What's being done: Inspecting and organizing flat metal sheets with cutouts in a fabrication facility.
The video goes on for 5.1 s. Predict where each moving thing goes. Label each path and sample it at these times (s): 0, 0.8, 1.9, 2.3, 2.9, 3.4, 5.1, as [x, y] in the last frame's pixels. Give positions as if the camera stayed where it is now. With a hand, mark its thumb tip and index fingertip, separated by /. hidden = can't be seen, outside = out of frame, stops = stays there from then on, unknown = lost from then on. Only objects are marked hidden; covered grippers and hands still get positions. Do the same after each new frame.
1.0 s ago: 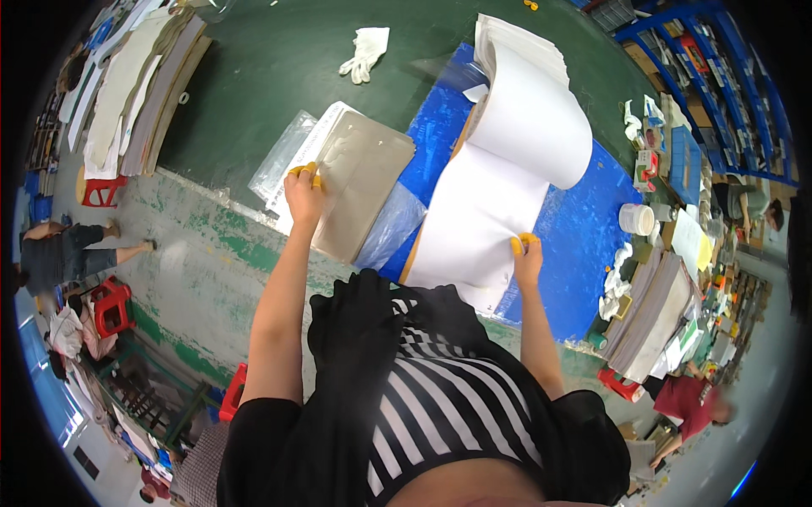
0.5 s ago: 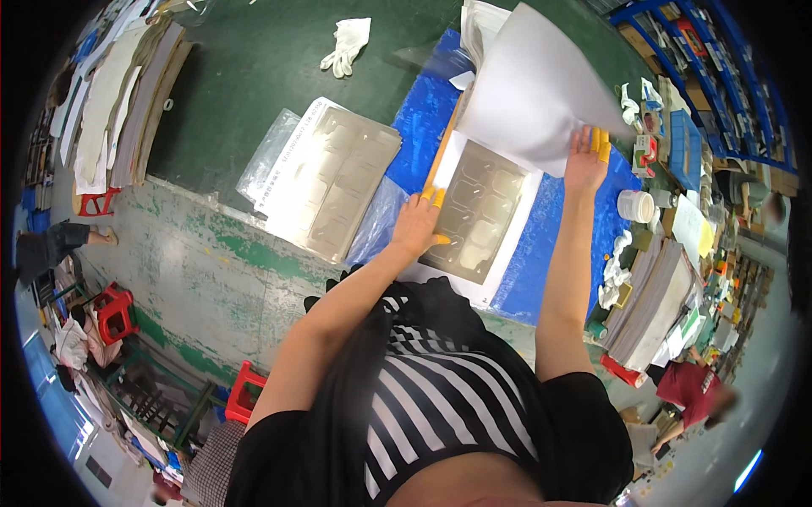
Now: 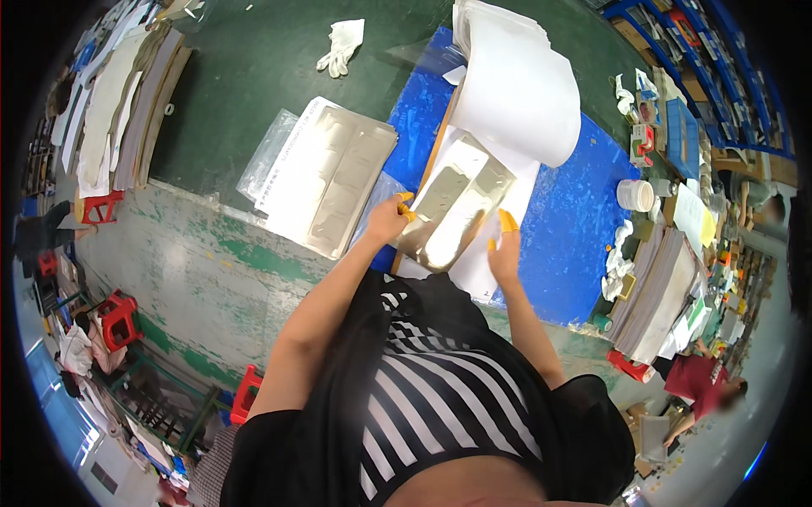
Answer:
metal sheet with cutouts: [454, 203] [435, 186] [354, 176] [349, 177] [343, 182] [343, 182] [335, 172]
metal sheet with cutouts: hidden hidden hidden hidden [476, 204] [476, 208] [498, 192]
white paper sheet: [480, 247] [480, 247] [480, 247] [470, 217] [536, 133] [512, 101] [512, 101]
left hand: [407, 216]/[410, 195] [378, 216]/[379, 193] [312, 181]/[312, 169] [298, 179]/[291, 167] [395, 232]/[397, 219] [433, 240]/[427, 221] [340, 211]/[340, 196]
right hand: [492, 237]/[503, 212] [471, 195]/[469, 188] [485, 234]/[494, 207] [504, 246]/[513, 238] [589, 161]/[584, 153] [526, 200]/[534, 185] [524, 225]/[523, 214]

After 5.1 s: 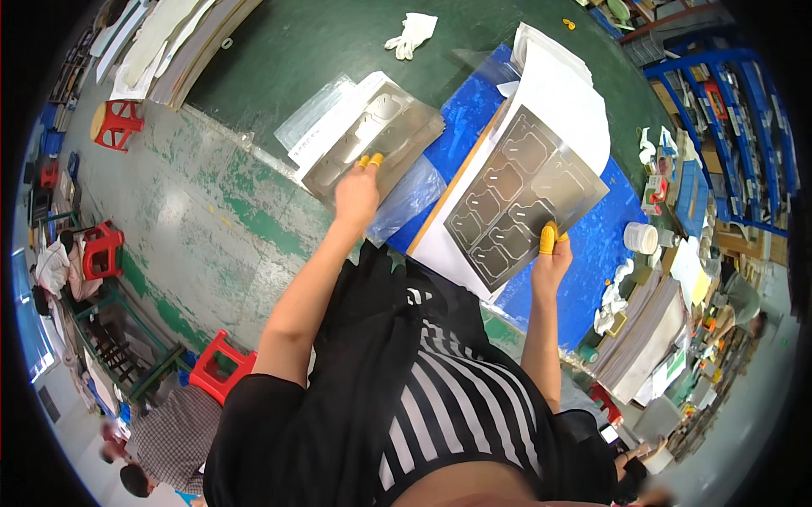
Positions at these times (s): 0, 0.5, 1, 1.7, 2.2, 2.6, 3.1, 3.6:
metal sheet with cutouts: [374, 143] [389, 135] [386, 117] [334, 112] [369, 144] [374, 141] hidden hidden
metal sheet with cutouts: [524, 196] [524, 194] [522, 197] [512, 196] [519, 212] [519, 208] [399, 149] [376, 149]
left hand: [370, 182]/[372, 168] [326, 151]/[345, 129] [334, 133]/[349, 117] [327, 141]/[326, 129] [399, 158]/[389, 152] [372, 162]/[361, 149] [310, 158]/[304, 150] [319, 163]/[320, 152]
right hand: [545, 229]/[545, 219] [545, 227]/[546, 216] [544, 227]/[543, 218] [538, 220]/[535, 212] [543, 237]/[540, 230] [545, 231]/[539, 226] [448, 159]/[445, 154] [471, 268]/[494, 246]

